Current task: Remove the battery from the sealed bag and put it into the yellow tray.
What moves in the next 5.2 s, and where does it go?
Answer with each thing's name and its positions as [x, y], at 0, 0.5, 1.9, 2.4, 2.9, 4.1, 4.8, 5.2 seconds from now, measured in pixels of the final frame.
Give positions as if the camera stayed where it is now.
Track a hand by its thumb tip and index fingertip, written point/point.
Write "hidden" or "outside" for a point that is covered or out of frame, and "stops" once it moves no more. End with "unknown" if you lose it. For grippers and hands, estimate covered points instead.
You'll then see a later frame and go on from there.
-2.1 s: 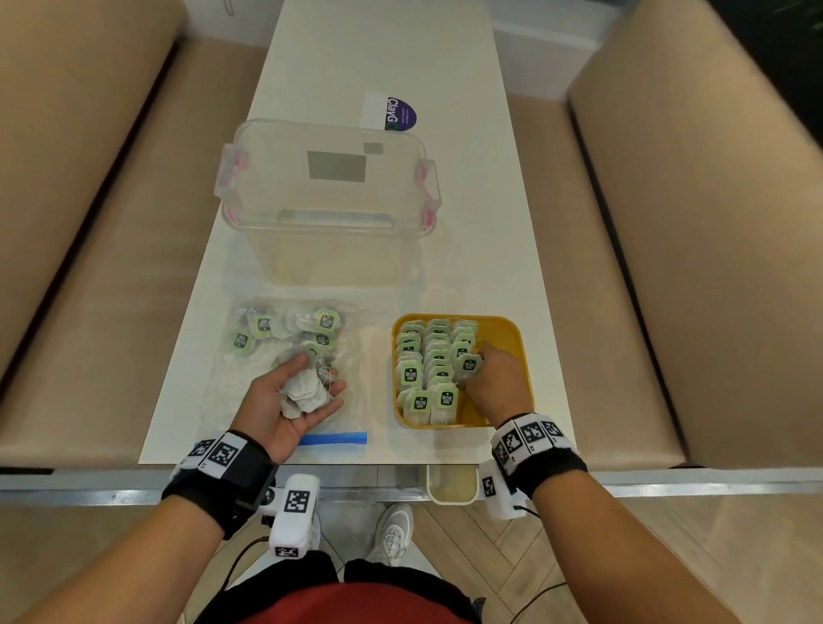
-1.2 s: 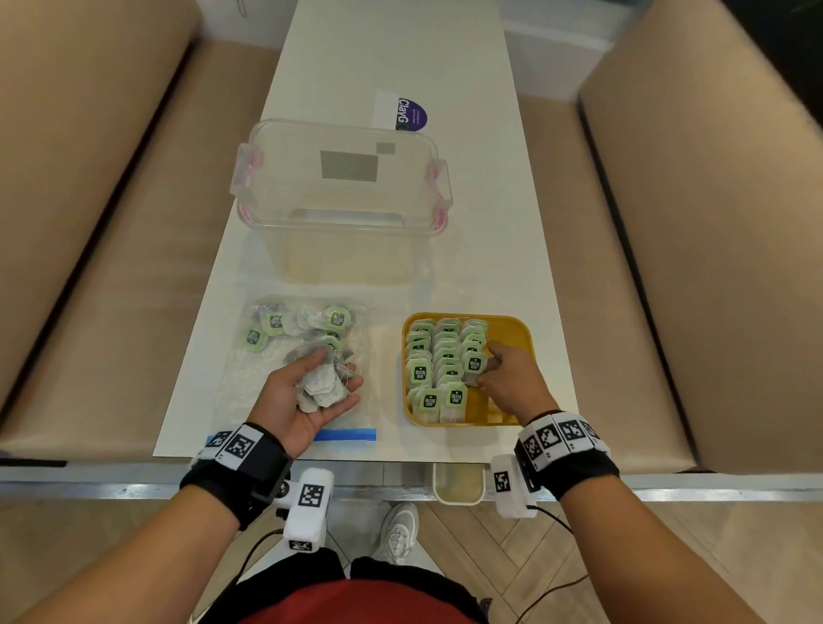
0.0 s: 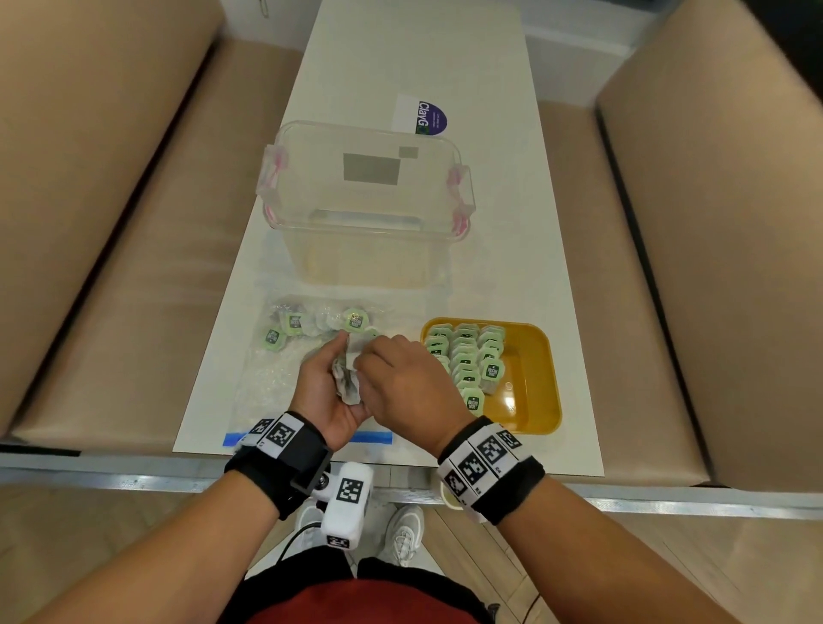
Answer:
bunch of white and green battery packets: [345, 380] [349, 380] [351, 384] [351, 384] [352, 384] [352, 382] [361, 382] [364, 379]
white and green battery packet: hidden [363, 381] [493, 384] [494, 378] stops
white and green battery packet: hidden hidden hidden hidden hidden [367, 384] [379, 354] [406, 338]
left hand: [344, 335]/[379, 340] [349, 336]/[376, 343] [344, 347]/[380, 358] [342, 348]/[380, 360] [345, 350]/[381, 362] [351, 344]/[384, 351] [345, 341]/[383, 352] [349, 342]/[389, 357]
right hand: [364, 375]/[366, 374] [367, 364]/[361, 362] [491, 392]/[503, 380] [480, 379]/[502, 361] [476, 377]/[489, 358] [380, 412]/[370, 384] [393, 340]/[387, 342] [401, 342]/[400, 328]

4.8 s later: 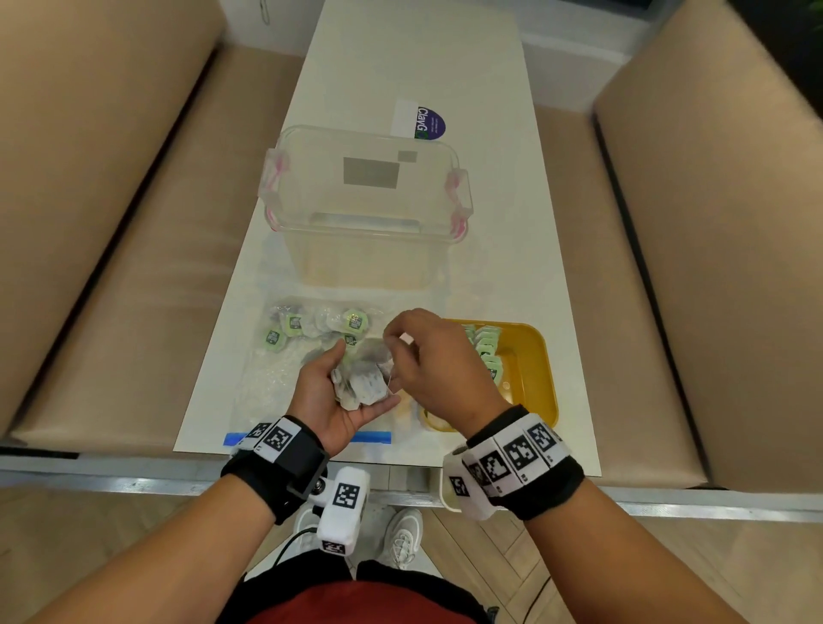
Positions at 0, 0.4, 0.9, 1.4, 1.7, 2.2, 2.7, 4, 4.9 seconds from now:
white and green battery packet: [378, 352] [405, 337] [510, 341] [503, 390] [496, 392] [494, 384] [495, 383] hidden hidden
white and green battery packet: hidden hidden hidden hidden hidden hidden [376, 395] [439, 349] [500, 393]
left hand: [345, 342]/[382, 352] [348, 342]/[388, 358] [342, 347]/[384, 361] [341, 350]/[381, 366] [339, 352]/[381, 368] [340, 352]/[384, 366] [356, 351]/[394, 360] [350, 350]/[390, 369] [333, 355]/[367, 368]
right hand: [392, 340]/[386, 341] [400, 341]/[399, 328] [519, 326]/[515, 328] [517, 385]/[504, 381] [506, 387]/[496, 380] [509, 389]/[498, 362] [388, 413]/[379, 397] [452, 331]/[446, 335] [506, 399]/[506, 389]

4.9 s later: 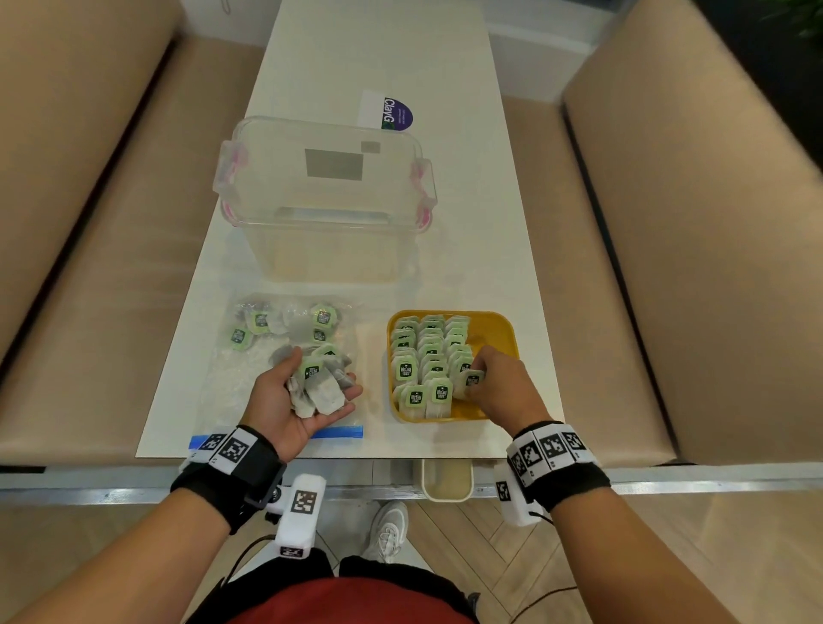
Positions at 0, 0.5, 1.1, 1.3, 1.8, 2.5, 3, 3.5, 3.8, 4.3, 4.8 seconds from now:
white and green battery packet: hidden hidden hidden hidden hidden [337, 365] [461, 334] [475, 390] [466, 391] stops
right hand: [476, 387]/[476, 377] [447, 391]/[467, 383] [475, 377]/[459, 365] [477, 373]/[465, 353] [400, 380]/[395, 339] [346, 358]/[341, 355] [475, 322]/[469, 327] [481, 397]/[476, 392] [473, 392]/[469, 390] [460, 397]/[473, 363] [462, 397]/[476, 390]

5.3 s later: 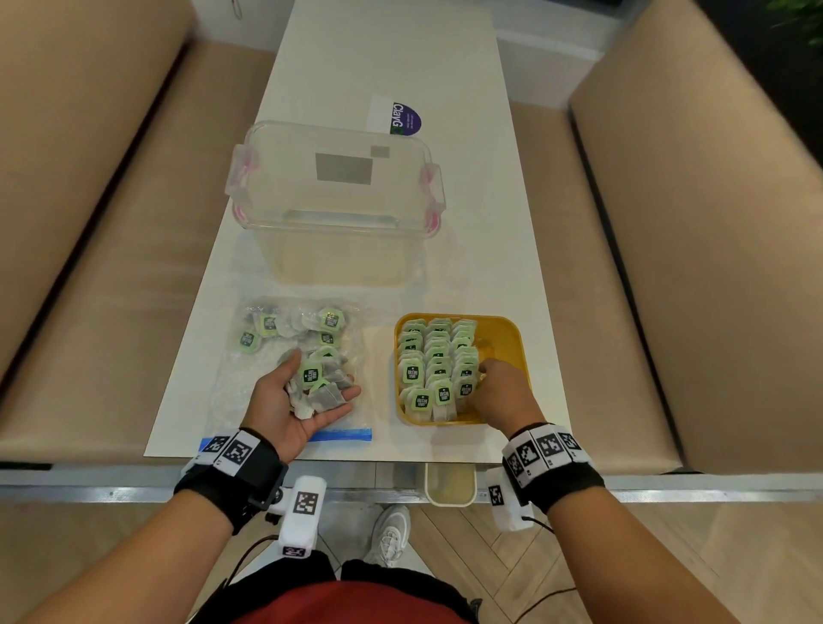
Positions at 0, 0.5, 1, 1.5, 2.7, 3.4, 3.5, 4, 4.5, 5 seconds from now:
bunch of white and green battery packets: [319, 385] [326, 383] [317, 379] [316, 372] [326, 369] [320, 369] [322, 368] [324, 372] stops
white and green battery packet: hidden hidden [329, 386] [328, 380] [344, 395] [489, 382] [490, 387] [474, 406] [470, 402] [469, 399]
left hand: [301, 353]/[336, 364] [305, 354]/[343, 360] [306, 349]/[337, 352] [299, 344]/[341, 346] [314, 342]/[349, 346] [301, 339]/[339, 350] [301, 339]/[339, 349] [304, 343]/[341, 355] [303, 344]/[335, 353] [308, 349]/[344, 359]
right hand: [459, 400]/[469, 379] [367, 395]/[359, 376] [344, 401]/[340, 393] [340, 400]/[335, 396] [336, 415]/[337, 373] [498, 382]/[489, 387] [503, 385]/[494, 390] [491, 399]/[477, 395] [475, 403]/[480, 386] [481, 389]/[472, 386]

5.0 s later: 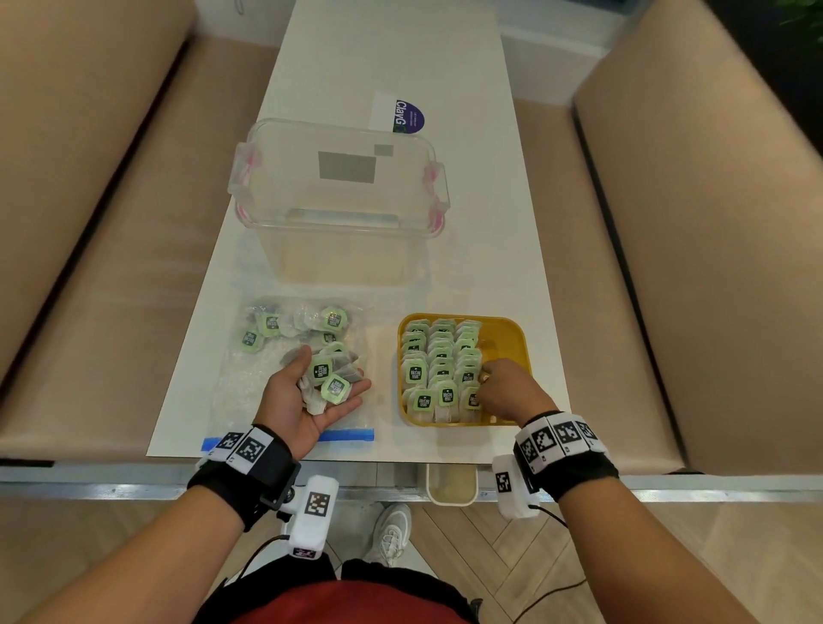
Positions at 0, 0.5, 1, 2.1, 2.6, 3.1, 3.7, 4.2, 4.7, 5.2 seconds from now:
bunch of white and green battery packets: [328, 378] [330, 377] [330, 374] [329, 369] [327, 378] [323, 384] [325, 383] [340, 383] [331, 395] [334, 395]
white and green battery packet: [336, 389] [337, 388] [345, 384] [467, 337] [497, 340] [490, 341] stops
left hand: [311, 349]/[347, 359] [314, 348]/[348, 357] [318, 340]/[350, 343] [317, 343]/[355, 362] [315, 353]/[345, 362] [311, 358]/[339, 363] [311, 358]/[343, 364] [326, 357]/[358, 367] [330, 354]/[361, 359] [335, 356]/[369, 360]
right hand: [484, 390]/[475, 387] [483, 380]/[477, 345] [345, 407]/[338, 376] [478, 339]/[474, 336] [501, 330]/[504, 330] [490, 333]/[494, 330] [491, 327]/[497, 317] [396, 353]/[389, 338] [347, 381]/[346, 374] [357, 390]/[353, 380]

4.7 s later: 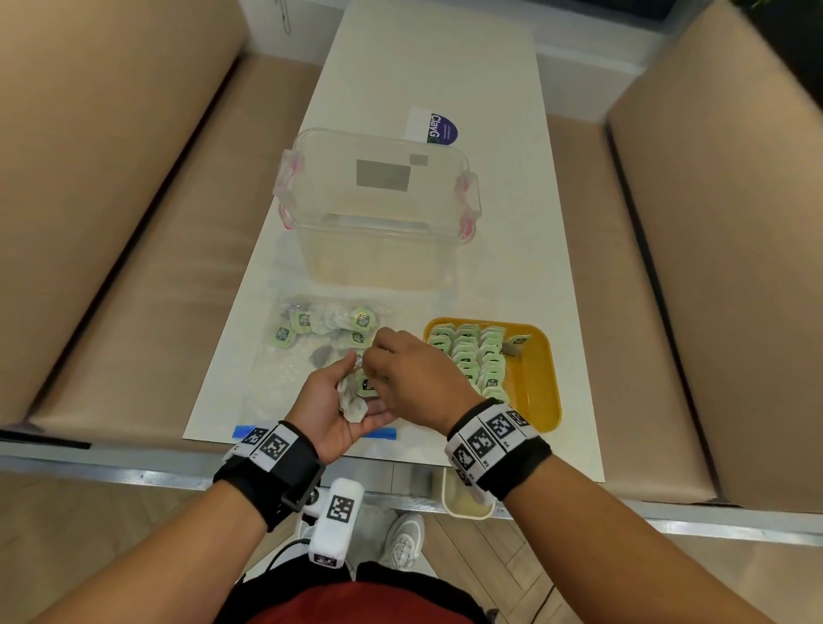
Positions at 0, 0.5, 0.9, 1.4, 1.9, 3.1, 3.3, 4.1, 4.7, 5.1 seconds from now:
white and green battery packet: hidden hidden hidden [378, 365] [503, 334] [514, 348] [516, 343] stops
white and green battery packet: hidden hidden hidden hidden hidden hidden hidden [379, 381] [379, 373] [395, 355]
left hand: [360, 351]/[388, 359] [364, 354]/[396, 360] [367, 353]/[398, 362] [365, 351]/[388, 355] [363, 354]/[381, 361] [355, 357]/[367, 362] [359, 356]/[370, 364] [364, 356]/[389, 368] [368, 357]/[395, 363] [378, 362]/[400, 360]
right hand: [374, 378]/[374, 372] [383, 388]/[380, 377] [387, 390]/[379, 372] [387, 357]/[386, 353] [514, 328]/[507, 328] [508, 341]/[521, 336] [526, 333]/[532, 330] [412, 368]/[408, 350] [391, 373]/[390, 369] [400, 352]/[392, 337]

